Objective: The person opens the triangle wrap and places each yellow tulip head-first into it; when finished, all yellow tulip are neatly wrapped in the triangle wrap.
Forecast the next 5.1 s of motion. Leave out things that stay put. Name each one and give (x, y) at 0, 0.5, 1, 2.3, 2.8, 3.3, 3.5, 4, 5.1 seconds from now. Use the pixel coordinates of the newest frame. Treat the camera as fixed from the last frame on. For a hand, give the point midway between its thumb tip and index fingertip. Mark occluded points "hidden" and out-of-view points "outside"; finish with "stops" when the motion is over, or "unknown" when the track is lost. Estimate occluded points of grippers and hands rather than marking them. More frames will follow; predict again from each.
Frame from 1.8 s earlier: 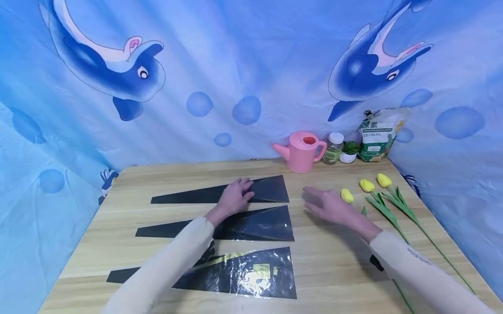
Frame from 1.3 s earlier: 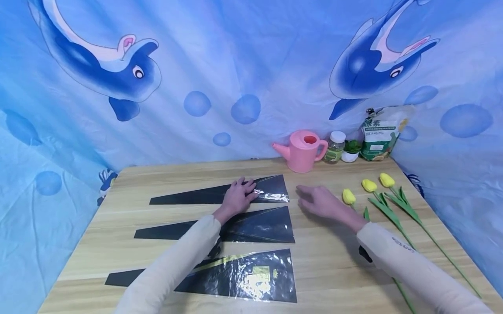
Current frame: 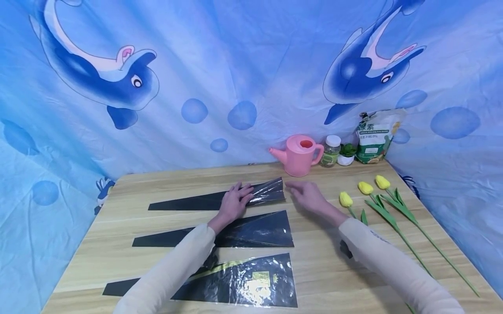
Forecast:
yellow tulip with green stem: (366, 227) (366, 227) (366, 227) (366, 227) (366, 227) (379, 254) (375, 253) (370, 237) (352, 184)
right hand: (284, 188) (280, 194) (280, 193) (377, 240) (370, 245) (368, 245) (365, 244) (358, 223) (357, 180)

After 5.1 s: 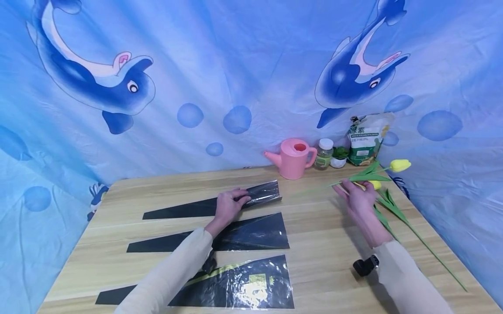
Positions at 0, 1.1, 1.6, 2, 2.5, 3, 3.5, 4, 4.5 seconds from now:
yellow tulip with green stem: (343, 182) (302, 184) (290, 186) (286, 189) (285, 192) (279, 192) (279, 194) (277, 193) (271, 194)
right hand: (349, 181) (304, 183) (292, 183) (291, 185) (297, 185) (299, 184) (303, 186) (302, 186) (296, 187)

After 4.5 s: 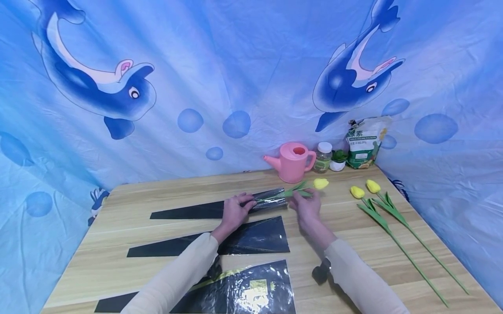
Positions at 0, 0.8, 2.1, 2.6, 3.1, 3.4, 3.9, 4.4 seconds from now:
yellow tulip with green stem: (271, 198) (268, 200) (260, 201) (259, 204) (260, 204) (259, 204) (255, 203) (250, 204)
right hand: (295, 190) (294, 193) (288, 201) (292, 204) (310, 195) (307, 195) (302, 195) (294, 197)

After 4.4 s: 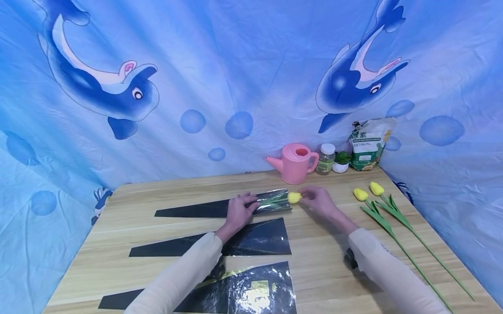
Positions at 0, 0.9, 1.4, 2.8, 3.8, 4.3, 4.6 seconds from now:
black triangular flower sleeve: (226, 243) (226, 243) (226, 243) (226, 243) (215, 245) stops
yellow tulip with green stem: (251, 205) (239, 207) (236, 206) stops
left hand: (254, 202) (256, 202) (258, 201) (254, 235) stops
right hand: (296, 199) (287, 199) (283, 199) (308, 220) (302, 229) (299, 229) (295, 229)

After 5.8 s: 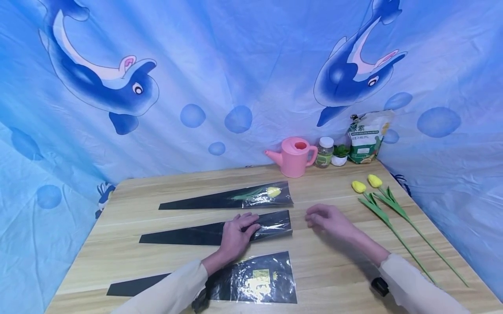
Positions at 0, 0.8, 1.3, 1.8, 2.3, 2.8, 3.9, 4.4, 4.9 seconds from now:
yellow tulip with green stem: (391, 227) (391, 227) (391, 227) (391, 229) (379, 229) (370, 223) (354, 199) (337, 202) (327, 206)
right hand: (306, 217) (393, 216) (387, 223) (388, 227) (377, 226) (365, 220) (361, 194) (342, 196) (328, 201)

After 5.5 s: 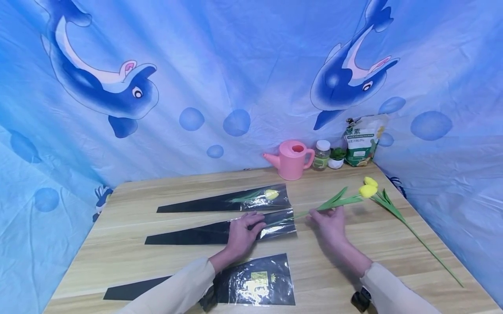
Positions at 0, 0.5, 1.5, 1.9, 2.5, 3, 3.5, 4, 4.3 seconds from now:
yellow tulip with green stem: (314, 211) (307, 211) (299, 216) (295, 216) (291, 219) (285, 219) (284, 220) (280, 222) (276, 222)
right hand: (314, 209) (309, 209) (314, 209) (315, 209) (311, 214) (306, 217) (313, 213) (308, 216) (304, 217)

